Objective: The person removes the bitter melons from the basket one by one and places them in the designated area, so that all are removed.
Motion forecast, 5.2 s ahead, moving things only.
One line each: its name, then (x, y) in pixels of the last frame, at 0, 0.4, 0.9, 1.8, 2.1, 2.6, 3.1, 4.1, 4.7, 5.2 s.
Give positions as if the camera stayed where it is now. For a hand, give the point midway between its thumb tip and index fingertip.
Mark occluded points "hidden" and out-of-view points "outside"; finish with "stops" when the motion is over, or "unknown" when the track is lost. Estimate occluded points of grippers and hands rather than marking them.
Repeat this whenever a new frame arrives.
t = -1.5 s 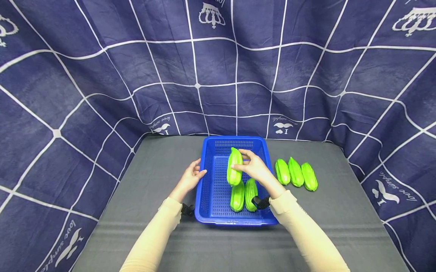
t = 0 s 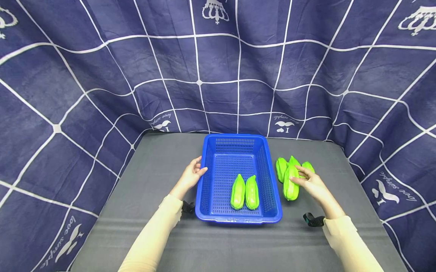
green bitter melon: (291, 183) (292, 196) (291, 201) (290, 201) (289, 200) (286, 198) stops
right hand: (292, 173) (292, 186) (290, 192) (288, 192) (289, 192) (289, 192) (291, 187) (286, 170) (264, 160) (247, 160)

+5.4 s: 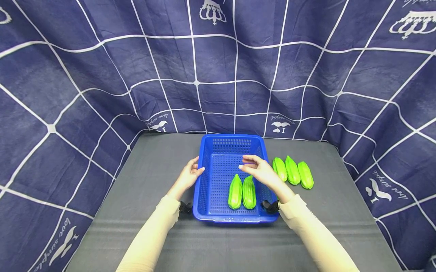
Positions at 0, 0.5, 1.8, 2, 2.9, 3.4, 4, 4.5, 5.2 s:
green bitter melon: (235, 193) (235, 193) (235, 193) (235, 193) (235, 193) (235, 192) (234, 184) (234, 180) (243, 172)
right hand: (239, 163) (234, 171) (232, 179) (232, 181) (230, 188) (230, 187) (230, 178) (230, 173) (241, 163)

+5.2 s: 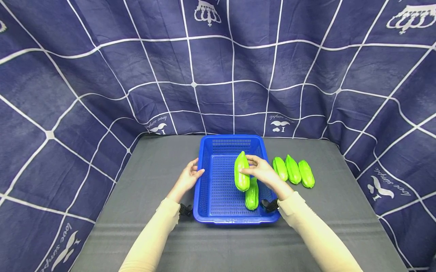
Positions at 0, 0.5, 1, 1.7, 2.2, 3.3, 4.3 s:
green bitter melon: (242, 172) (253, 167) (266, 165) (288, 170) (293, 176) (301, 196) (299, 202)
right hand: (240, 164) (253, 159) (269, 157) (290, 162) (294, 168) (300, 189) (297, 194)

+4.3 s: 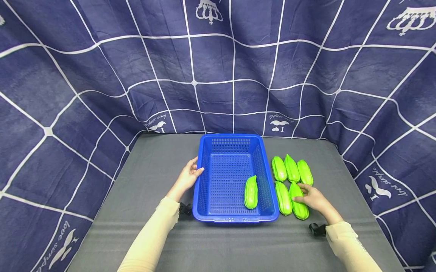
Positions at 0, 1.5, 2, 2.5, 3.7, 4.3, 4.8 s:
right hand: (296, 193) (300, 185) (290, 172) (277, 172) (248, 174) (246, 185) (245, 191)

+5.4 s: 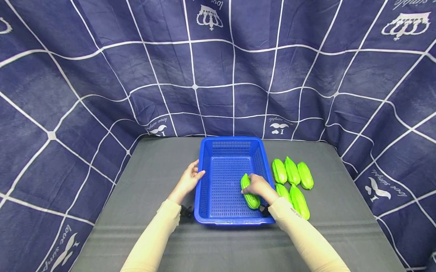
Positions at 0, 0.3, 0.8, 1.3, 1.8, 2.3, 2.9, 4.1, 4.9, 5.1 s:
green bitter melon: (249, 192) (249, 188) (249, 182) (251, 176) (262, 169) (280, 169) (309, 183) (316, 205) stops
right hand: (245, 188) (244, 183) (246, 176) (249, 169) (261, 161) (281, 162) (309, 176) (315, 198) stops

